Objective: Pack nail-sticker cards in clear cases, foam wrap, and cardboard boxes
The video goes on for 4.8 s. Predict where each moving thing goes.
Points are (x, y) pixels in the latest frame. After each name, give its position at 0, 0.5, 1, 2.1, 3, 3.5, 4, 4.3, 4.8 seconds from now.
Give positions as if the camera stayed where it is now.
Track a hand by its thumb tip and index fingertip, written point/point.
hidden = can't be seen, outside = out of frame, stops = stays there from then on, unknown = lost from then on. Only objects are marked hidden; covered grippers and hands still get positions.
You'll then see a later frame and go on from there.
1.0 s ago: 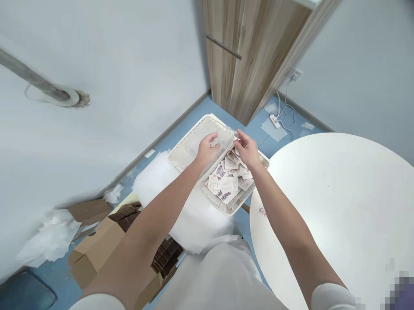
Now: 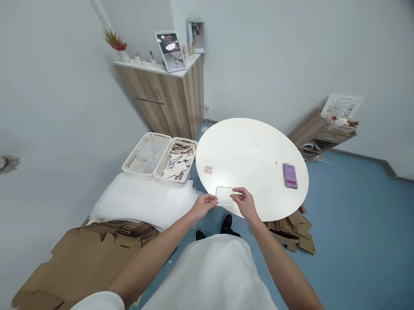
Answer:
clear hinged plastic case: (224, 196) (250, 187) (258, 181) (250, 182) (256, 185) (255, 186) (252, 183) (251, 187) (249, 186)
left hand: (219, 202)/(218, 201) (247, 191)/(243, 190) (248, 183)/(243, 179) (246, 193)/(244, 174) (252, 195)/(249, 178) (252, 193)/(248, 182) (249, 194)/(245, 184) (246, 196)/(242, 186) (245, 198)/(241, 188)
right hand: (233, 195)/(233, 191) (248, 199)/(247, 183) (262, 190)/(262, 175) (255, 193)/(257, 179) (261, 195)/(262, 182) (264, 184)/(261, 181) (263, 186)/(260, 182) (257, 195)/(256, 189) (254, 197)/(255, 191)

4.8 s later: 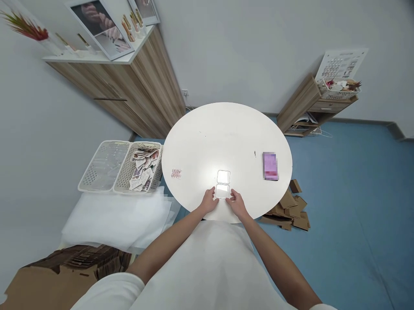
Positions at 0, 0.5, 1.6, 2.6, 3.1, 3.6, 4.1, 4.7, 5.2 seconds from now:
clear hinged plastic case: (223, 186) (225, 181) (224, 181) (224, 181) (225, 180) (223, 183) (216, 189) (213, 190) (211, 196)
pink nail-sticker card: (176, 173) (176, 173) (177, 174) (221, 190) (224, 186) (223, 189) (214, 195) (210, 197) (210, 198)
left hand: (218, 200)/(216, 188) (220, 198)/(217, 186) (174, 180)/(175, 169) (216, 198)/(218, 184) (220, 194)/(222, 180) (216, 192)/(218, 186) (208, 197)/(209, 190) (204, 198)/(206, 191) (204, 196)/(207, 189)
right hand: (227, 198)/(231, 190) (228, 196)/(232, 186) (183, 180)/(184, 170) (225, 199)/(227, 185) (228, 195)/(228, 181) (228, 195)/(229, 183) (224, 196)/(225, 189) (221, 188)/(221, 183) (228, 191)/(221, 189)

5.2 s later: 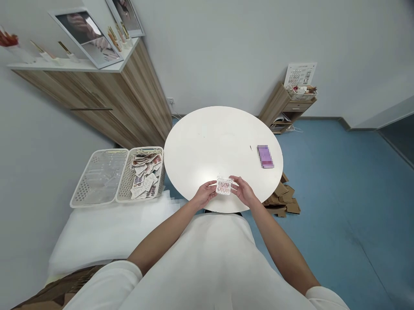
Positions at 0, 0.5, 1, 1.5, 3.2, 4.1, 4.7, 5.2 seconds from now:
clear hinged plastic case: (224, 186) (227, 188) (233, 182) (239, 181) (178, 168) stops
pink nail-sticker card: (224, 187) (228, 188) (233, 183) (239, 181) hidden (178, 167) stops
left hand: (217, 188)/(217, 182) (219, 188)/(220, 185) (227, 187)/(227, 195) (236, 186)/(236, 192) (176, 172)/(172, 169) (175, 222)/(171, 220) (129, 248)/(125, 243) (125, 223)/(117, 226)
right hand: (239, 178)/(231, 178) (234, 191)/(236, 178) (241, 184)/(240, 175) (245, 184)/(245, 181) (180, 175)/(183, 168) (196, 199)/(194, 192) (145, 232)/(144, 222) (127, 211)/(133, 207)

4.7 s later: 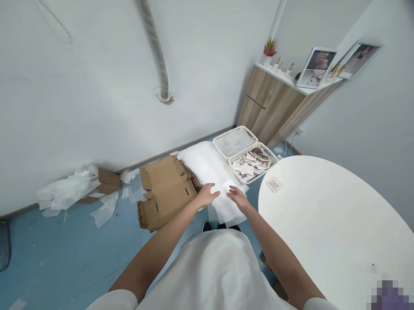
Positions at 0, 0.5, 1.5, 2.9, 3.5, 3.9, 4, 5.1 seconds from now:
white foam wrap sheet: hidden (219, 187) (222, 171) (300, 243) stops
left hand: (219, 192)/(215, 186) (223, 177)/(216, 171) (218, 176)/(208, 170) (284, 225)/(282, 220) (289, 226)/(287, 219) (290, 237)/(293, 229) (290, 237)/(294, 229) (267, 186)/(268, 181)
right hand: (228, 195)/(228, 188) (228, 171)/(229, 172) (226, 170)/(225, 170) (328, 269)/(329, 272) (314, 263)/(319, 254) (314, 260)/(319, 253) (314, 261)/(320, 254) (285, 190)/(277, 187)

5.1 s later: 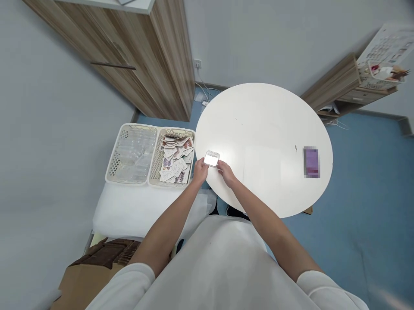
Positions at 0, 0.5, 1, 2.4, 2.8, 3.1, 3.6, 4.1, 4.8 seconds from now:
clear hinged plastic case: (212, 158) (255, 179) (261, 186) (261, 197) hidden hidden hidden hidden hidden
pink nail-sticker card: hidden (255, 179) (261, 187) (261, 198) hidden hidden hidden hidden hidden
white foam wrap sheet: (259, 177) (259, 177) (259, 177) (259, 185) (260, 178) (254, 173) (253, 172) (256, 173) (256, 177)
left hand: (206, 165)/(205, 158) (247, 188)/(249, 179) (256, 197)/(257, 189) (258, 202)/(258, 198) (260, 192)/(260, 190) (243, 175)/(242, 170) (260, 195)/(263, 184) (260, 199)/(264, 184) (259, 210)/(263, 188)
right hand: (219, 160)/(214, 160) (265, 190)/(263, 181) (271, 197)/(265, 188) (269, 205)/(264, 196) (272, 192)/(266, 186) (270, 180)/(263, 179) (267, 178)/(265, 174) (270, 188)/(278, 179) (268, 185)/(263, 186)

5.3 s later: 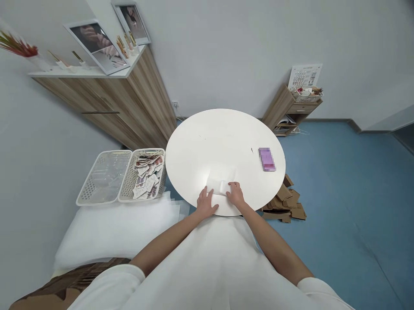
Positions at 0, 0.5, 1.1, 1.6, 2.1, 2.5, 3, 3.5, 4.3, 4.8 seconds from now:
white foam wrap sheet: (221, 182) (214, 183) (219, 183) (219, 184) (219, 182) (219, 189) (218, 189) (220, 190) (222, 188) (210, 181)
left hand: (217, 205)/(212, 191) (207, 193)/(203, 191) (220, 194)/(221, 196) (217, 195)/(220, 189) (219, 197)/(221, 188) (217, 207)/(220, 195) (214, 194)/(214, 193) (213, 193)/(212, 189) (217, 194)/(212, 188) (208, 190)/(204, 184)
right hand: (229, 193)/(228, 184) (222, 196)/(221, 187) (224, 193)/(222, 193) (224, 191)/(223, 186) (222, 204)/(219, 191) (223, 206)/(221, 199) (221, 190)/(222, 191) (226, 193)/(230, 186) (230, 194)/(229, 187) (216, 189)/(216, 180)

